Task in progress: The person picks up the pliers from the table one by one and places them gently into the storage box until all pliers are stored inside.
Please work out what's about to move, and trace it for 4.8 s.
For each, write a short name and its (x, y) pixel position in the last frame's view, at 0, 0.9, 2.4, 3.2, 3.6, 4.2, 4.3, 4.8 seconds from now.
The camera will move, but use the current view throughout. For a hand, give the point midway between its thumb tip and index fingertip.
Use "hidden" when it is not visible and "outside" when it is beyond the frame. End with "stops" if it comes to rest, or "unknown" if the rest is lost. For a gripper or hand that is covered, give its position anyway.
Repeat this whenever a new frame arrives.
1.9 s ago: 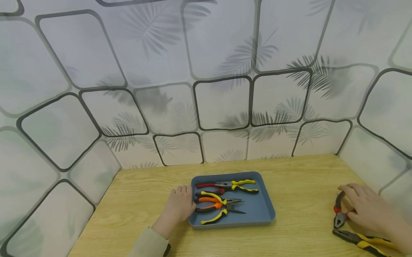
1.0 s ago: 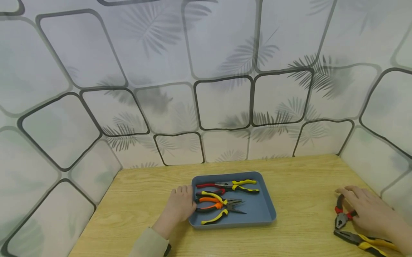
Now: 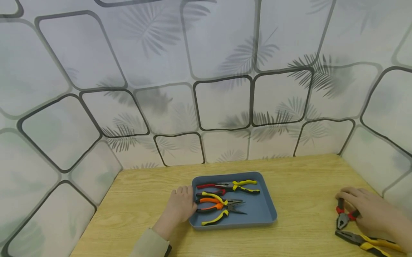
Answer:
red and black combination pliers: (344, 213) (344, 213) (335, 203) (329, 198) (324, 196) (317, 193) (316, 192) (309, 190)
right hand: (347, 207) (346, 210) (335, 202) (328, 199) (325, 198) (318, 195) (317, 195) (310, 193)

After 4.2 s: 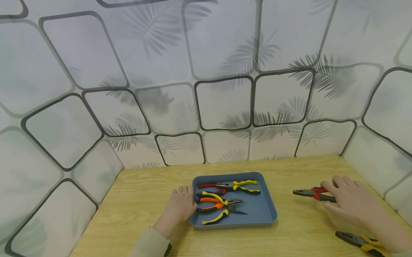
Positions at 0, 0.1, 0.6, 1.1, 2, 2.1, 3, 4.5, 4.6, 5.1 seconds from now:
red and black combination pliers: (318, 193) (316, 193) (309, 191) (305, 190) (295, 188) (294, 188) (286, 190) (271, 191) (270, 191) (266, 191)
right hand: (319, 196) (317, 196) (311, 194) (307, 193) (297, 191) (297, 191) (289, 190) (276, 192) (275, 192) (271, 193)

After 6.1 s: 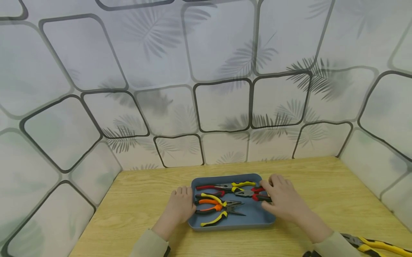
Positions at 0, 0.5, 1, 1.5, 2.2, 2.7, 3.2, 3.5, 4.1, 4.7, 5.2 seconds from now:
red and black combination pliers: (256, 194) (252, 195) (246, 195) (241, 197) (236, 199) (234, 199) (234, 200) (236, 207) stops
right hand: (261, 194) (257, 193) (251, 195) (246, 195) (241, 196) (238, 196) (237, 195) (236, 191) (238, 192) (240, 194) (244, 194)

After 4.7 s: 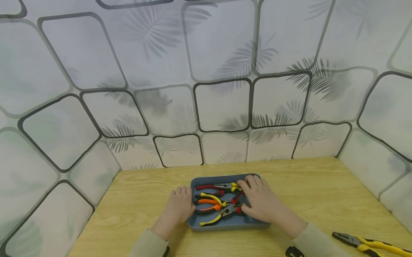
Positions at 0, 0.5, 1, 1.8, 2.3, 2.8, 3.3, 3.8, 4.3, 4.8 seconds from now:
right hand: (240, 194) (244, 194) (247, 194) (257, 193) (260, 192) (265, 192) (270, 192) (276, 193) (281, 195) (287, 198)

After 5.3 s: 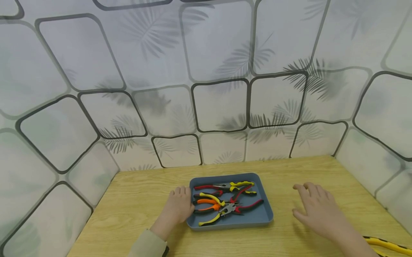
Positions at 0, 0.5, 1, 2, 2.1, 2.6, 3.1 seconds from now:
right hand: (292, 198) (300, 199) (308, 202) (326, 207) (327, 208) (334, 213) (340, 215)

